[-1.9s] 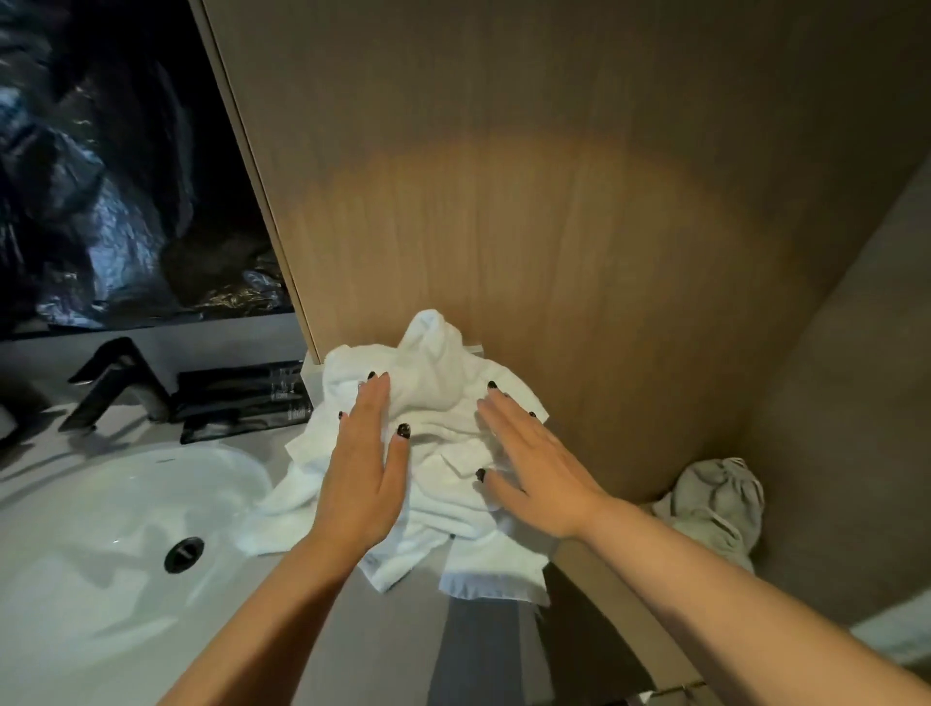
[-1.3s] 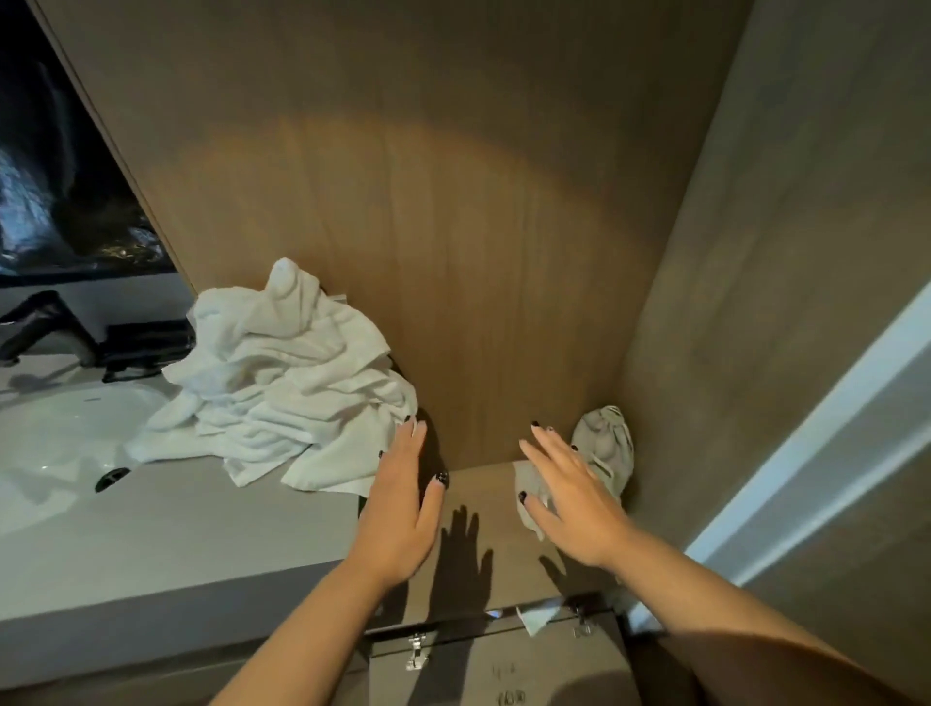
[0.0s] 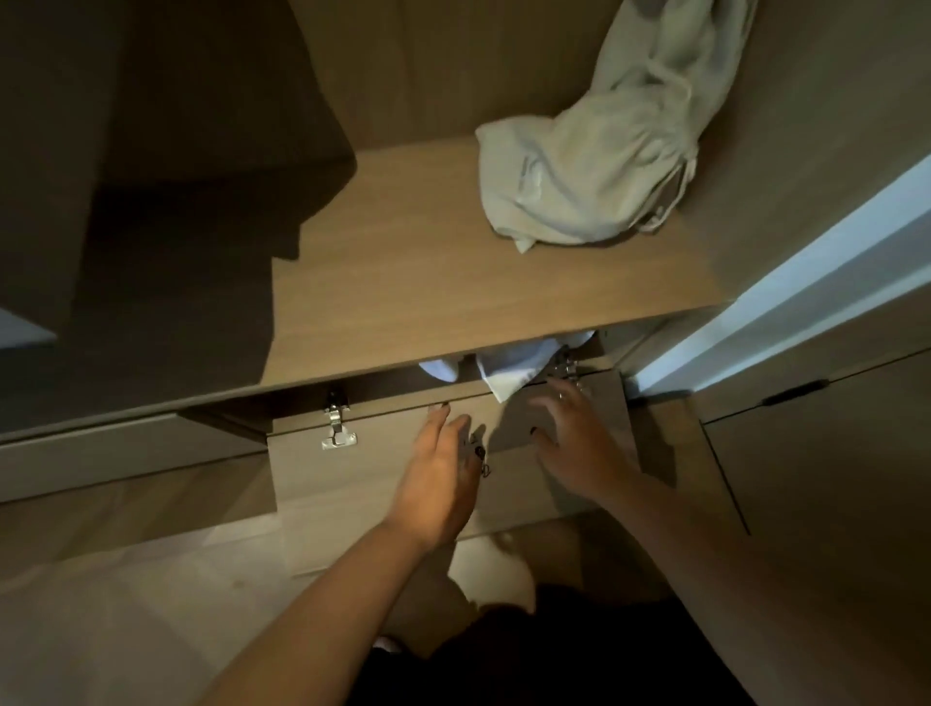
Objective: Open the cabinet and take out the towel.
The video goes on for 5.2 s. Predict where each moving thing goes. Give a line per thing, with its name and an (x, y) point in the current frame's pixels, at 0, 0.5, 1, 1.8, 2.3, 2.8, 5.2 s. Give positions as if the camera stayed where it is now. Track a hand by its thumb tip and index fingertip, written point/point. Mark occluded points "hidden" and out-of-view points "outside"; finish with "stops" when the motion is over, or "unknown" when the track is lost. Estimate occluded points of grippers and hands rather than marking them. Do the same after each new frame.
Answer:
white towel: (441, 370) (433, 354) (426, 375) (415, 424) (409, 414) (384, 419) hidden
white towel: (519, 362) (514, 369) (509, 367) (520, 385) (506, 395) (495, 440) hidden
left hand: (476, 445)/(465, 407) (465, 370)/(434, 383) (428, 403)/(425, 391) (418, 440)/(392, 431) (426, 416)/(385, 394) (370, 404)/(352, 405) unknown
right hand: (533, 428)/(530, 399) (518, 383)/(523, 360) (496, 406)/(502, 356) (572, 352)/(586, 360) (486, 432)/(483, 350) (530, 426)/(494, 420) unknown

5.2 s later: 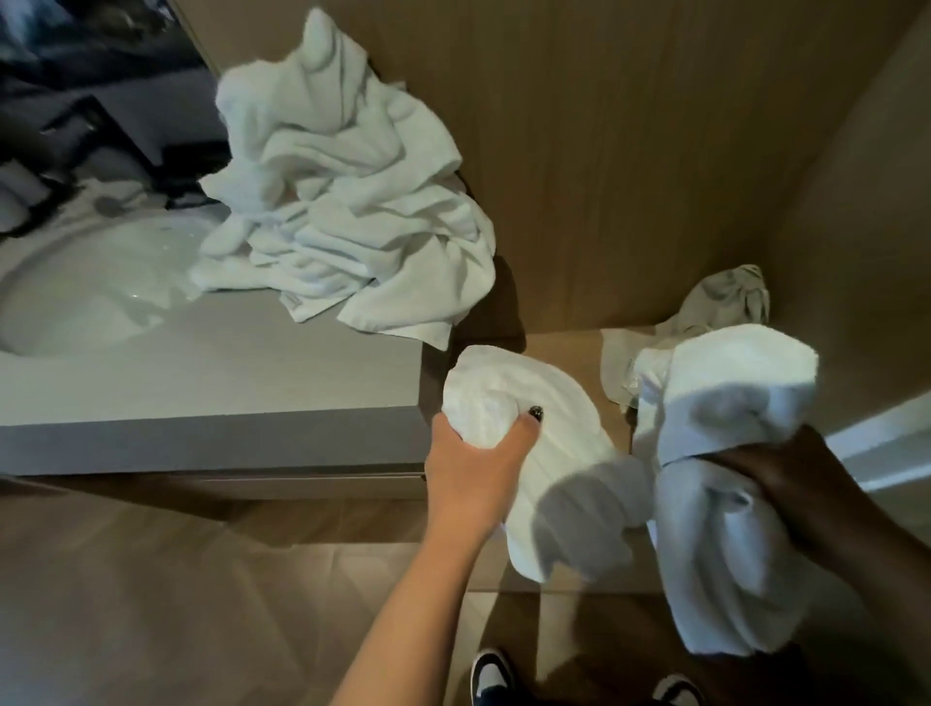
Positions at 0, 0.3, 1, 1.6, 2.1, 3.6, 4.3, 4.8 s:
white towel: (541, 459) (487, 457) outside (295, 68) outside outside outside hidden
white towel: hidden hidden (561, 125) outside outside (188, 18) (250, 9) hidden
left hand: (531, 414)/(479, 397) (465, 404)/(411, 380) outside (297, 113)/(297, 14) outside outside (537, 211)/(563, 165) (655, 438)/(669, 408)

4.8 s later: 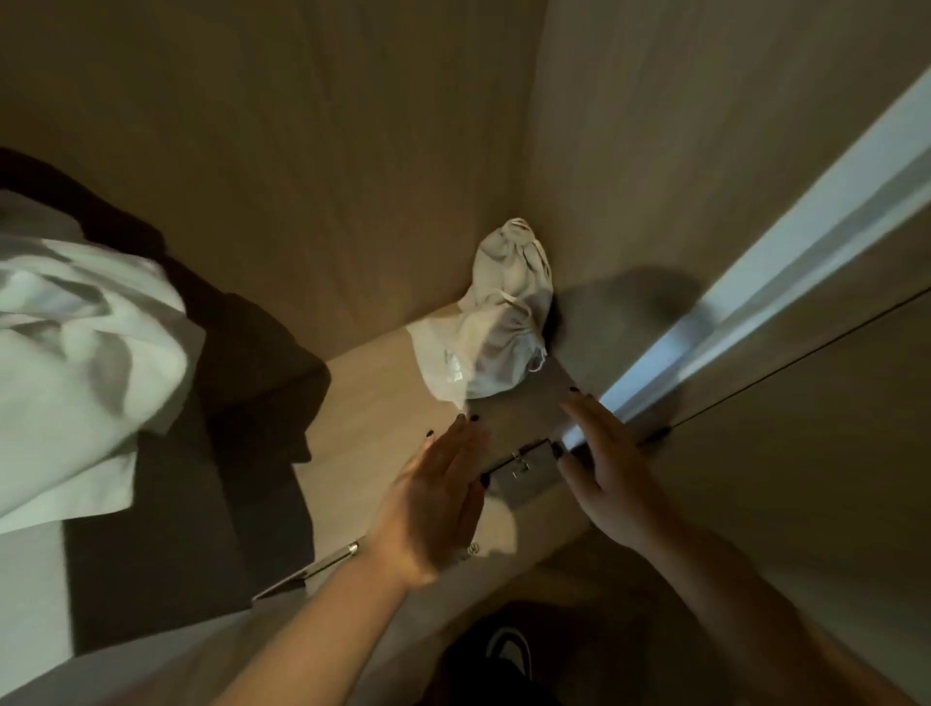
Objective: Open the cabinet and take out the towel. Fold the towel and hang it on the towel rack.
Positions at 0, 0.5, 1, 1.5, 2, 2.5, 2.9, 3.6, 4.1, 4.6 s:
wooden drop-down cabinet door: (487, 542) (487, 542) (487, 542) (493, 588) (482, 617) (462, 649) (459, 613) (446, 565) (443, 534) (447, 520)
left hand: (483, 477)/(487, 429) (504, 539)/(512, 505) (506, 566)/(505, 527) (500, 587)/(499, 543) (496, 597)/(507, 557) (494, 598)/(514, 561) (483, 566)/(495, 555) (450, 518)/(437, 475) (432, 497)/(435, 476) (440, 513)/(440, 480)
right hand: (553, 449)/(560, 394) (548, 509)/(553, 477) (539, 540)/(552, 512) (526, 561)/(538, 554) (533, 571)/(535, 571) (538, 555)/(542, 553) (527, 521)/(533, 510) (497, 483)/(500, 470) (476, 463)/(483, 456) (463, 485)/(472, 477)

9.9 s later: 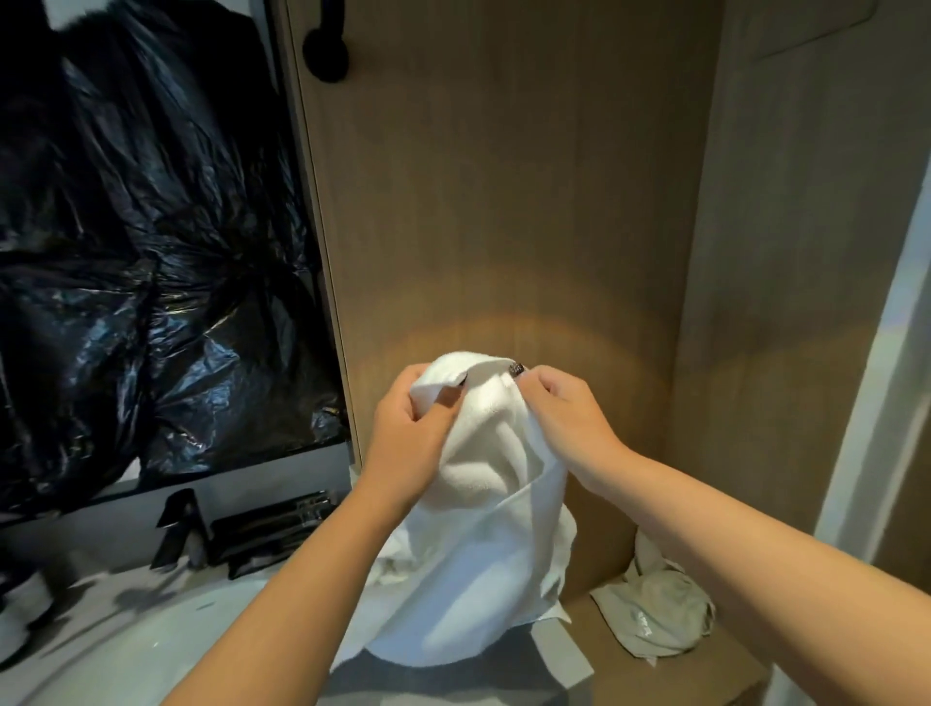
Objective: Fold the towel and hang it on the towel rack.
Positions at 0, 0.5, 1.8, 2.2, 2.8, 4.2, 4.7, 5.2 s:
white towel: (473, 517) outside outside outside outside outside outside outside
left hand: (460, 376)/(457, 371) (315, 503)/(340, 514) (393, 644)/outside (404, 651)/(403, 705) (415, 607)/(400, 673) (470, 653)/outside (351, 647)/outside (432, 685)/(456, 637)
right hand: (513, 373)/(528, 411) (424, 492)/(464, 537) outside outside (549, 670)/(554, 693) outside outside outside

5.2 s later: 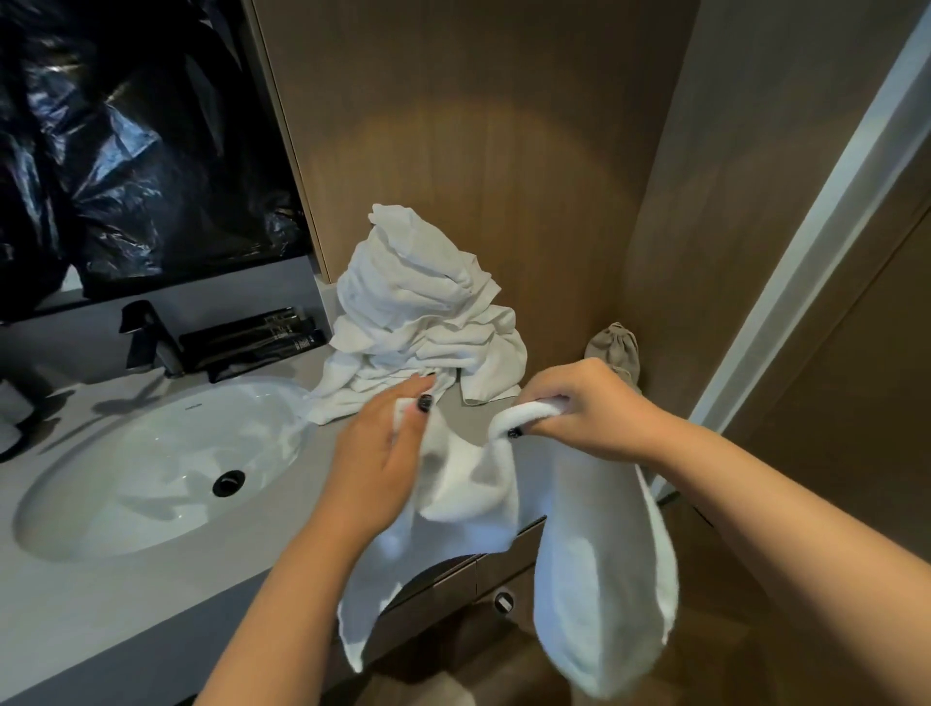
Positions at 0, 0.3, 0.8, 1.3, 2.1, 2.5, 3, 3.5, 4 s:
white towel: (509, 502) (510, 555) (521, 536) (485, 500) (462, 587) (484, 587) (499, 584) (532, 583) (620, 480)
left hand: (420, 402)/(438, 377) (489, 421)/(480, 467) (409, 416)/(405, 459) (405, 412)/(407, 450) (463, 469)/(470, 468) (460, 456)/(474, 439) (479, 463)/(506, 440) (502, 446)/(496, 439) (616, 438)/(588, 462)
right hand: (519, 426)/(511, 421) (499, 447)/(516, 435) (583, 469)/(600, 469) (583, 432)/(563, 400) (520, 483)/(497, 485) (484, 462)/(486, 468) (505, 451)/(510, 452) (519, 419)/(518, 423) (606, 262)/(605, 285)

